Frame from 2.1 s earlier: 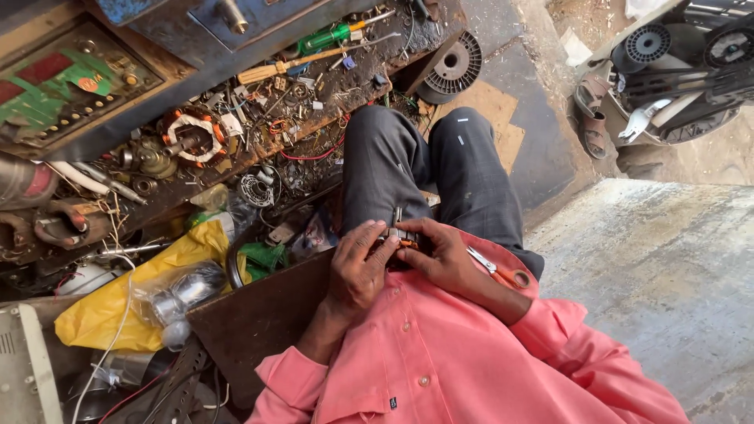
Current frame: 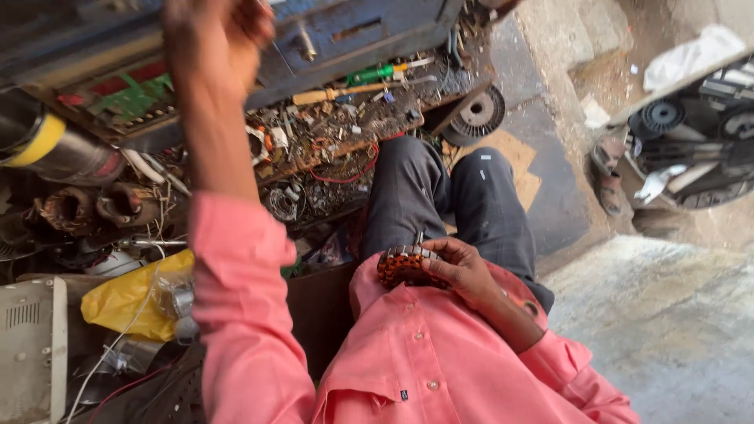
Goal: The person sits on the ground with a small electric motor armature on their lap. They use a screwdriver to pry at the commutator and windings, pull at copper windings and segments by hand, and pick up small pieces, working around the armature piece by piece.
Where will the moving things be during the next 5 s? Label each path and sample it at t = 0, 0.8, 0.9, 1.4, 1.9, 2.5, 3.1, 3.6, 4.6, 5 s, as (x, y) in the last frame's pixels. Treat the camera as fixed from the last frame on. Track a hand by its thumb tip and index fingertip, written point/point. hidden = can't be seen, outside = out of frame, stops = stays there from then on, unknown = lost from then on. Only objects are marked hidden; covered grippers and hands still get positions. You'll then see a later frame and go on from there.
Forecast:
copper-wound motor armature: (410, 265) (415, 272) (419, 273) (433, 275) (410, 272) (409, 271) (406, 269) (405, 264) (411, 263) (408, 258)
yellow tester screwdriver: hidden (371, 254) (378, 250) (422, 244) (355, 263) (397, 299) hidden hidden hidden hidden
left hand: outside (400, 262)/(394, 249) (406, 264)/(396, 246) (430, 263)/(424, 242) (389, 265)/(378, 258) (406, 274)/(399, 270) unknown
right hand: (427, 262)/(422, 249) (433, 277)/(428, 262) (432, 280)/(426, 262) (426, 278)/(421, 262) (410, 280)/(411, 265) (411, 280)/(413, 263) (423, 268)/(419, 255) stops

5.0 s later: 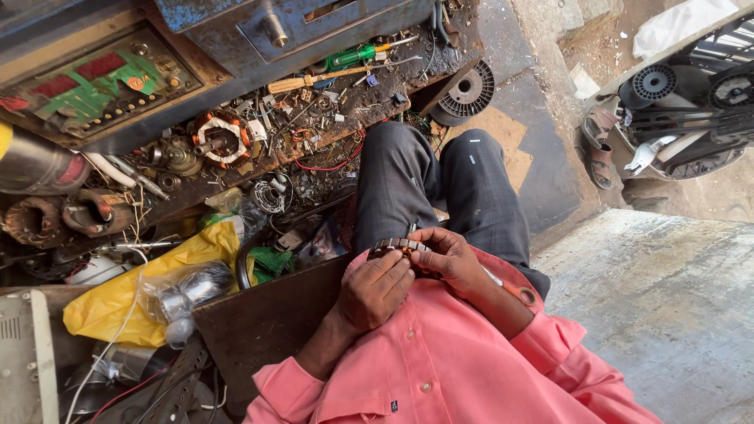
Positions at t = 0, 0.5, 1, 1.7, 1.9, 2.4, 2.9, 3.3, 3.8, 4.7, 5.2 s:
copper-wound motor armature: (399, 250) (407, 258) (409, 254) (410, 254) (411, 254) (413, 257) (408, 256) (409, 254) (405, 284) (397, 275) (399, 262)
small white insulation paper piece: (391, 248) (394, 253) (407, 264) (412, 270) (411, 270) (411, 271) (407, 271) (409, 265) hidden hidden (401, 275)
left hand: (402, 283)/(408, 268) (385, 257)/(385, 255) (399, 271)/(403, 263) (405, 278)/(408, 271) (406, 278)/(409, 271) (404, 273)/(406, 261) (401, 276)/(398, 253) (406, 267)/(403, 255) (403, 302)/(399, 288) (400, 294)/(393, 279) (396, 280)/(394, 270)
right hand: (416, 254)/(411, 241) (420, 263)/(415, 251) (419, 271)/(414, 253) (417, 280)/(419, 262) (416, 280)/(419, 264) (419, 280)/(421, 264) (412, 283)/(415, 263) (413, 268)/(414, 258) (414, 311)/(415, 285) (410, 306)/(413, 279) (403, 289)/(409, 267)

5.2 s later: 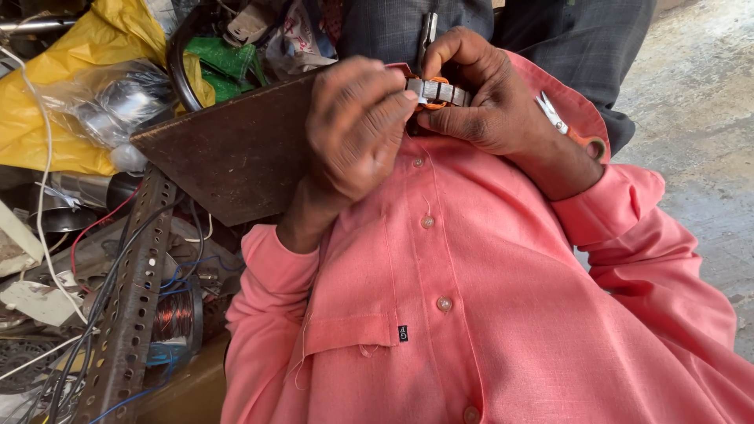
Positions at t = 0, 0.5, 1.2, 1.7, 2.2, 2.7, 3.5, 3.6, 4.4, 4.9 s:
copper-wound motor armature: (429, 94) (404, 86) (448, 78) (431, 93) (468, 104) stops
small white insulation paper piece: (421, 101) hidden hidden hidden outside outside outside outside (470, 17) (476, 25)
left hand: (411, 108)/(412, 93) (407, 98)/(411, 83) (407, 96)/(413, 78) (375, 37)/(387, 19) outside outside outside (465, 5)/outside (468, 10)/outside (470, 24)/outside
right hand: (420, 121)/(434, 84) (394, 99)/(407, 66) (392, 90)/(401, 55) (398, 104)/(404, 66) (484, 2)/outside outside (475, 8)/outside (477, 5)/outside (481, 24)/(471, 13) (486, 28)/(485, 18)

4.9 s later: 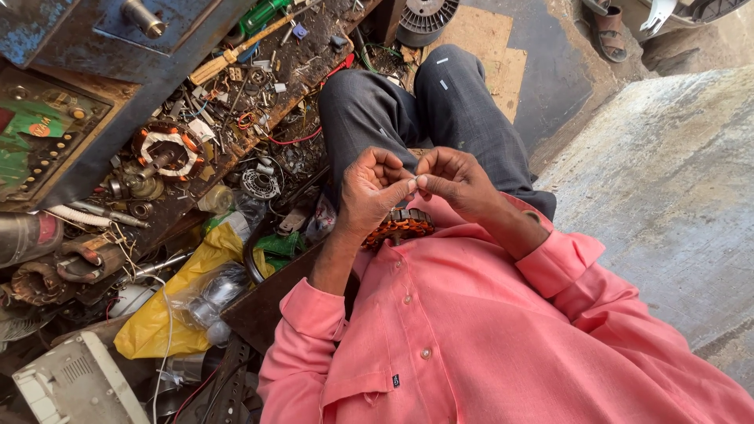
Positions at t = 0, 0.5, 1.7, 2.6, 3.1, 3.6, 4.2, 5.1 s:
copper-wound motor armature: (399, 225) (399, 225) (381, 221) (374, 222) (375, 225) (377, 222) (378, 224) (383, 252)
small white insulation paper piece: (416, 180) (417, 177) (363, 221) (389, 235) (392, 235) (399, 232) (397, 224) hidden
left hand: (412, 180)/(399, 164) (413, 178)/(395, 160) (362, 224)/(353, 219) (389, 252)/(385, 240) (394, 247)/(390, 236) (402, 240)/(396, 234) (393, 227)/(388, 218) (397, 264)/(383, 248)
right hand: (421, 180)/(420, 175) (419, 175)/(417, 170) (405, 237)/(391, 205) (405, 239)/(389, 217) (405, 242)/(393, 221) (402, 241)/(395, 221) (405, 231)/(401, 217) (410, 266)/(402, 246)

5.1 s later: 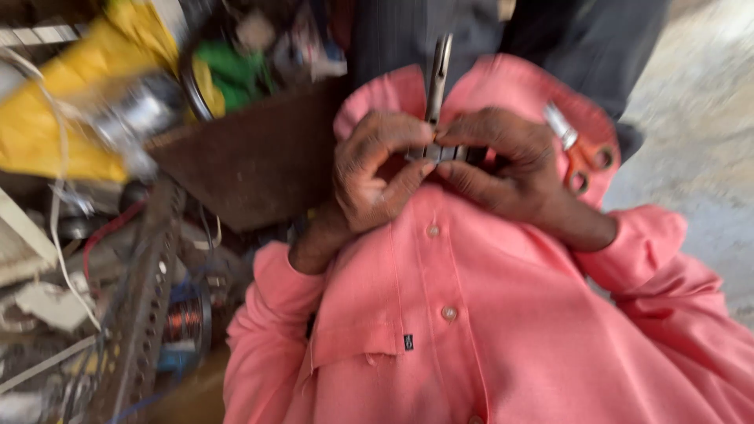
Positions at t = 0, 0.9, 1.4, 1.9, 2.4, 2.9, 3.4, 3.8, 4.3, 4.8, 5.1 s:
copper-wound motor armature: (436, 153) (448, 101) (439, 95) (419, 105) (420, 107) (432, 102) (465, 115) (471, 116) (430, 111) (440, 111) (433, 106)
yellow tester screwdriver: hidden hidden hidden hidden hidden outside (388, 66) (448, 88) (332, 71) (365, 74) (400, 174)
left hand: (428, 161)/(422, 136) (406, 93)/(432, 67) (396, 88)/(417, 73) outside unknown
right hand: (443, 170)/(444, 140) (422, 83)/(421, 45) (416, 84)/(409, 44) (429, 78)/(437, 27) (432, 76)/(435, 28) (434, 93)/(438, 55) (458, 109)/(445, 72) (444, 115)/(438, 88) (435, 114)/(432, 83) stops

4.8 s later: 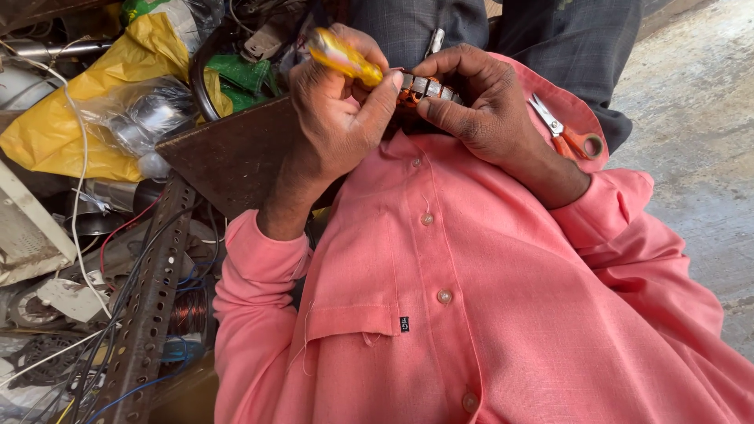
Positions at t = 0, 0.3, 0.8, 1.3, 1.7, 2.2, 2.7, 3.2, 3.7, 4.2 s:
copper-wound motor armature: (419, 92) (414, 90) (406, 91) (406, 88) (409, 85) (430, 76) (436, 104) stops
yellow tester screwdriver: (351, 62) (388, 158) outside hidden hidden hidden hidden hidden hidden hidden
orange-handled scissors: (564, 133) (564, 133) (564, 133) (564, 133) (564, 133) (564, 133) (542, 104) (509, 82) (502, 76) (538, 128)
small white insulation paper piece: hidden hidden hidden hidden hidden outside outside (490, 11) (494, 10) (500, 2)
left hand: (397, 75)/(380, 66) (407, 119)/(391, 121) unknown
right hand: (422, 104)/(419, 75) (426, 104)/(422, 78) (434, 74)/(426, 51) (434, 64)/(425, 39) (434, 61)/(425, 36) (442, 76)/(441, 39) (542, 131)/(549, 87) (500, 122)/(503, 59) (492, 113)/(499, 51) (554, 146)/(542, 142)

